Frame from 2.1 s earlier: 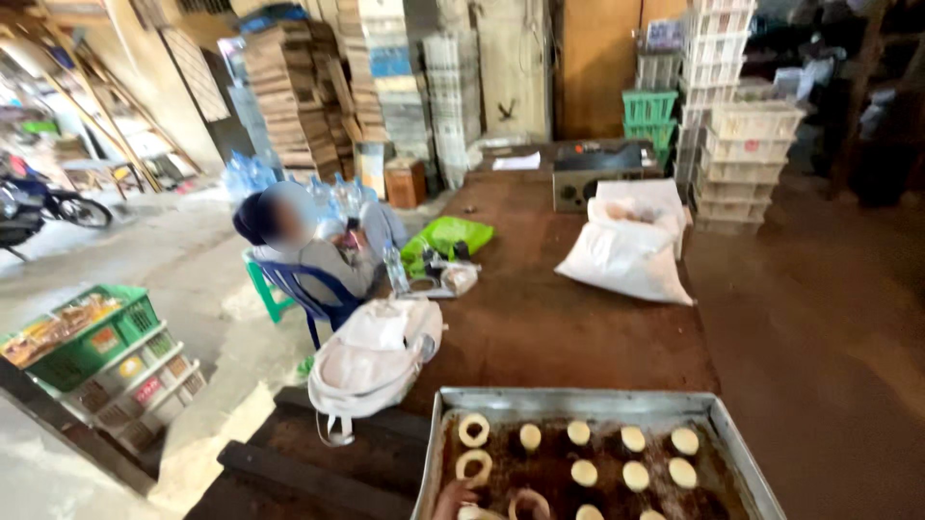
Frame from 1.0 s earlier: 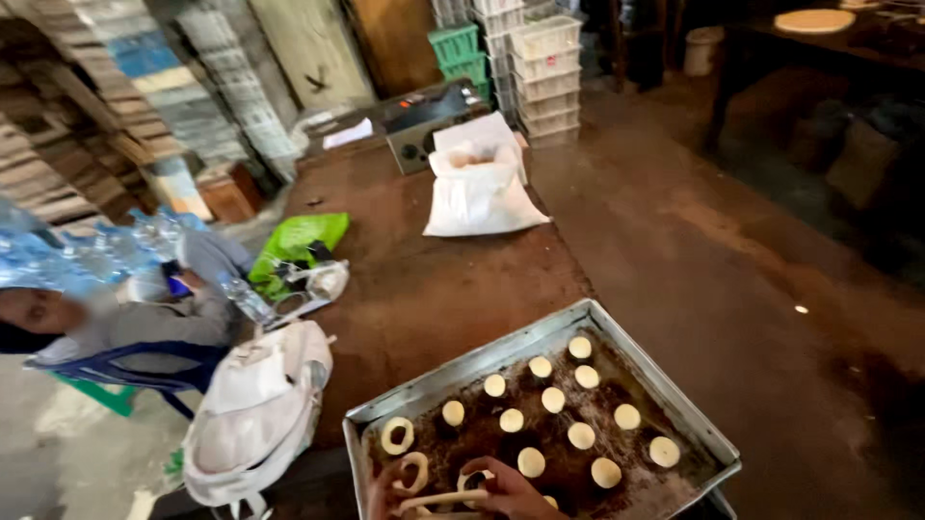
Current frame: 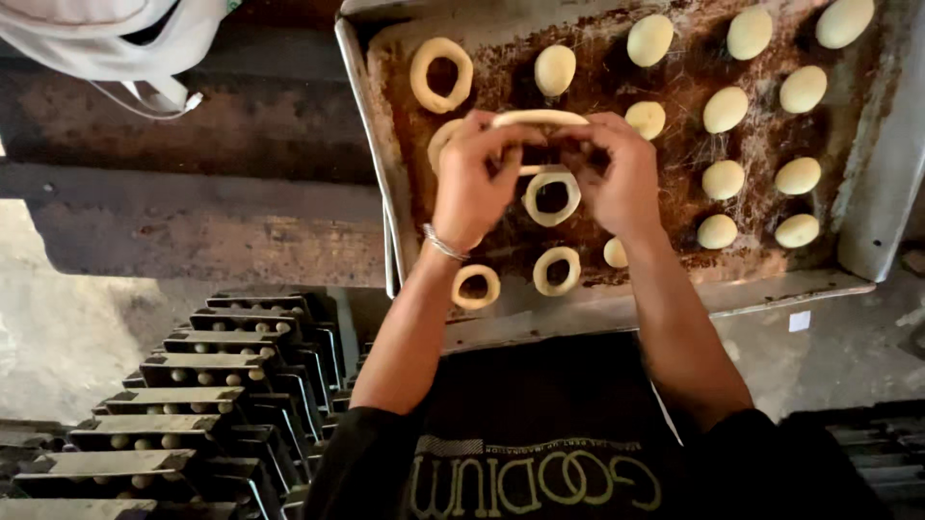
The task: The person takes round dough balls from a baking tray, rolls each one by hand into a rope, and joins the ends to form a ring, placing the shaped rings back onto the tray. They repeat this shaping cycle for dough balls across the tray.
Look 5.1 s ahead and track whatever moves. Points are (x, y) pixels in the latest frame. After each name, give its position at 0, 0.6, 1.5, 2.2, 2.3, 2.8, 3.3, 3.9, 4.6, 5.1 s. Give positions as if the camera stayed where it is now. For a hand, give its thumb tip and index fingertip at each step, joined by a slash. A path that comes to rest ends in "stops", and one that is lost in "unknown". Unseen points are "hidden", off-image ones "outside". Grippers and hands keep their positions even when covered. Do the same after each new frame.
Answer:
pale dough piece: (555, 69) (555, 64) (621, 256) (602, 237) (565, 228) (592, 120) (551, 73) (546, 29) stops
pale dough piece: (649, 39) (649, 39) (649, 39) (649, 39) (649, 39) (649, 39) (625, 53) (600, 68) (564, 252) (609, 244)
left hand: (514, 154)/(525, 120) (523, 145)/(521, 115) (564, 237)/(570, 199) (502, 224)/(525, 170) (479, 203)/(497, 184) (503, 137)/(528, 71) (516, 76)/(527, 47) (556, 158)/(555, 121) (557, 266)/(547, 234) (535, 224)/(529, 188)
right hand: (569, 153)/(563, 134) (544, 80)/(564, 60) (613, 256)/(621, 233) (656, 235)/(647, 159) (620, 227)/(595, 171) (665, 117)/(632, 61) (564, 66)/(567, 45) (602, 84)/(624, 58) (562, 228)/(558, 184) (669, 248)/(630, 186)

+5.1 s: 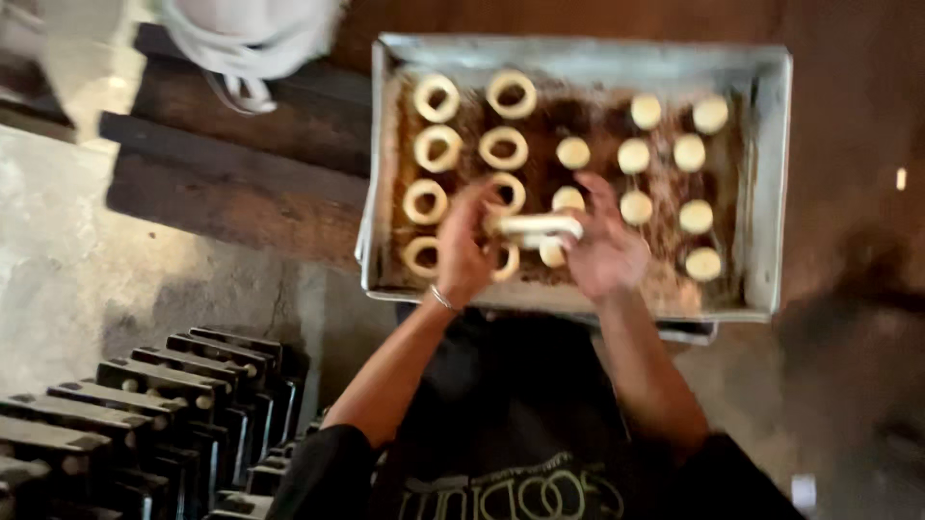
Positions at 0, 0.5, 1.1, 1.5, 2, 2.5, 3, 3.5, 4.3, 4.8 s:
pale dough piece: (535, 228) (581, 185) (597, 119) (574, 99) stops
pale dough piece: (574, 152) (574, 152) (574, 152) (574, 152) (547, 194) (470, 239) (442, 248) (533, 207) (566, 201) (571, 173)
left hand: (486, 223)/(482, 184) (515, 173)/(526, 128) (563, 128)/(575, 114) (562, 157)/(564, 133) (542, 205)/(544, 175) (466, 247)/(464, 220) (413, 246)/(393, 229) (481, 204)/(479, 162) (519, 222)/(540, 164) (553, 184)/(568, 159)
right hand: (581, 238)/(557, 197) (606, 204)/(593, 171) (609, 138)/(616, 118) (585, 169)/(589, 146) (553, 206)/(559, 185) (479, 242)/(480, 218) (487, 254)/(456, 212) (601, 180)/(561, 159) (632, 203)/(626, 179) (587, 177)/(587, 158)

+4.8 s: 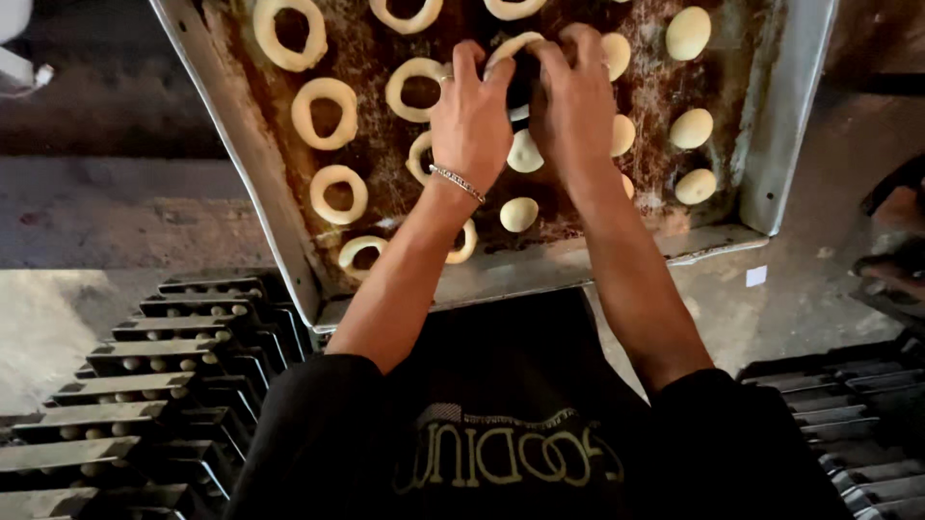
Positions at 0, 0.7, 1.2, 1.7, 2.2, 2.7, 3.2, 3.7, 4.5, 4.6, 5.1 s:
pale dough piece: (517, 72) (517, 92) stops
pale dough piece: (525, 152) (523, 179) (511, 244) (470, 279) (513, 226) (528, 144) (531, 155) stops
pale dough piece: (517, 214) (517, 214) (517, 214) (517, 214) (517, 214) (517, 214) (511, 229) (493, 261) (458, 304) (437, 309) (546, 237)
left hand: (496, 94)/(510, 52) (522, 187)/(522, 142) (510, 253)/(508, 225) (406, 225)/(389, 220) (449, 188)/(451, 159) (499, 166)/(508, 138) (489, 226)/(493, 200) (483, 254)/(490, 234) (396, 265)/(384, 253) (396, 259)/(388, 244) (491, 227)/(504, 215)
right hand: (540, 73)/(537, 45) (515, 189)/(535, 166) (504, 218)/(535, 182) (550, 299)/(500, 236) (626, 216)/(593, 191) (555, 158)/(542, 125) (504, 235)/(519, 209) (493, 245)/(511, 214) (563, 307)/(489, 239) (543, 314)/(486, 255) (620, 247)/(625, 193)

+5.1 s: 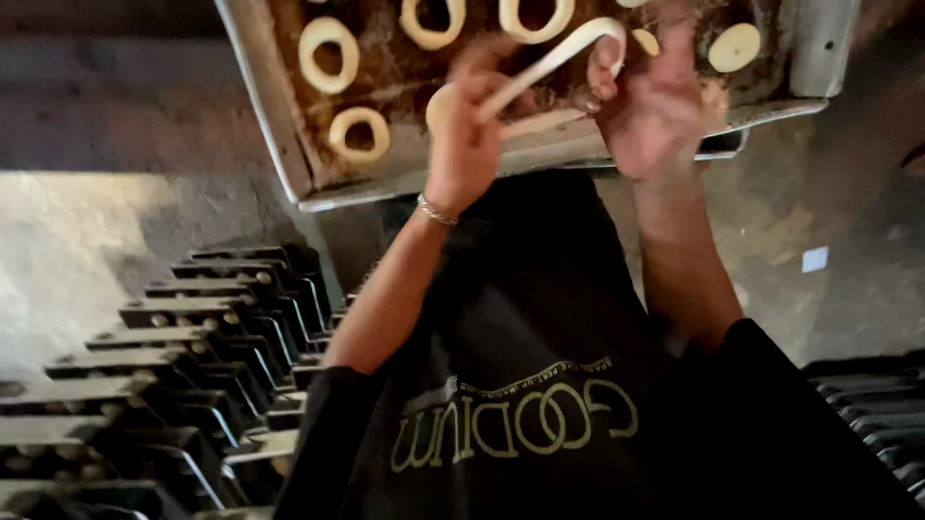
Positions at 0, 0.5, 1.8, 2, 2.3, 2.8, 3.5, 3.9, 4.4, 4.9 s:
pale dough piece: (645, 42) (645, 42) (463, 137) (480, 161) (502, 171) (576, 146) (632, 55) (646, 67) (660, 65) (660, 65)
pale dough piece: (733, 48) (733, 48) (733, 48) (733, 48) (733, 48) (733, 48) (733, 48) (733, 48) (690, 96) (582, 175)
left hand: (493, 97)/(503, 63) (523, 125)/(523, 90) (452, 151)/(455, 113) (482, 181)/(472, 139) (473, 141)/(461, 107) (479, 113)/(486, 44) (579, 68)/outside (588, 135)/(605, 96) (614, 130)/(629, 92) (560, 173)/(573, 146)
right hand: (637, 87)/(643, 22) (567, 122)/(562, 90) (467, 150)/(472, 81) (482, 150)/(497, 70) (582, 214)/(566, 120) (608, 182)/(570, 117) (640, 113)/(650, 105) (658, 101)/(660, 63) (686, 112)/(708, 100) (569, 178)/(619, 131)

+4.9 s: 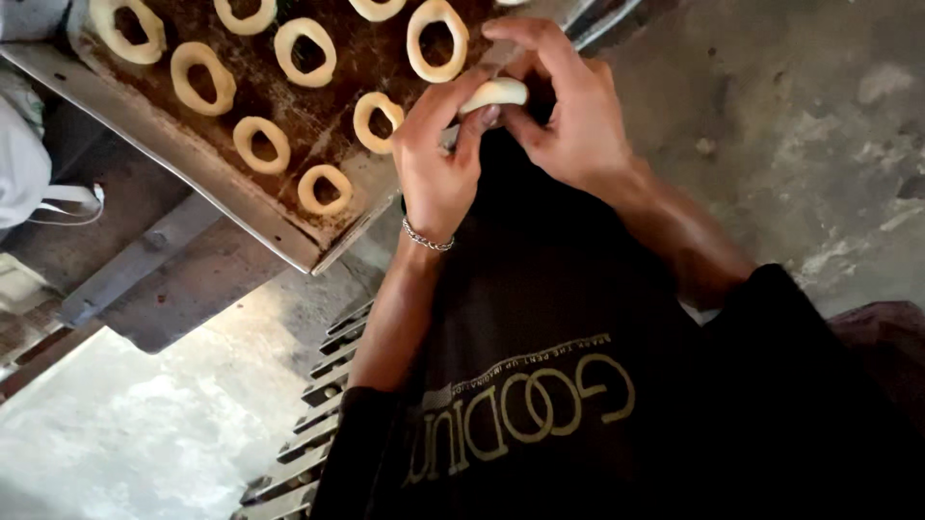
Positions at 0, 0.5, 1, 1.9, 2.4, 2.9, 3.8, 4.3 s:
pale dough piece: (493, 97) (459, 192) (496, 152) outside outside stops
left hand: (487, 106)/(477, 73) (450, 158)/(419, 126) (445, 107)/(429, 70) outside outside outside outside outside
right hand: (499, 104)/(500, 28) (540, 244)/(509, 147) (604, 169)/(560, 85) outside unknown

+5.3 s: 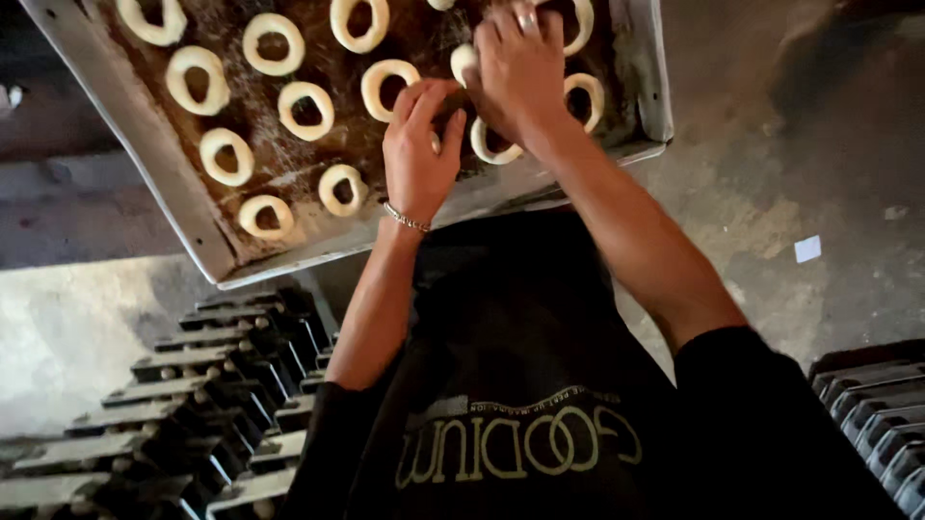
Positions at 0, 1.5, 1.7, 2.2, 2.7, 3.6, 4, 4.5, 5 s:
pale dough piece: (467, 65) (440, 169) (465, 97) (463, 65) stops
pale dough piece: hidden hidden hidden outside outside (365, 148) (416, 149) (529, 32) outside
left hand: (459, 111)/(452, 83) (416, 135)/(408, 87) (440, 119)/(416, 44) (454, 102)/(453, 61) (467, 69)/(453, 26) (359, 131)/(326, 109) (366, 122)/(336, 89) (443, 57)/outside outside
right hand: (466, 65)/(481, 41) (493, 178)/(505, 115) (532, 112)/(539, 73) (491, 56)/(473, 35) (494, 20)/outside (464, 176)/(461, 102) (469, 148)/(447, 89) (621, 40)/outside outside

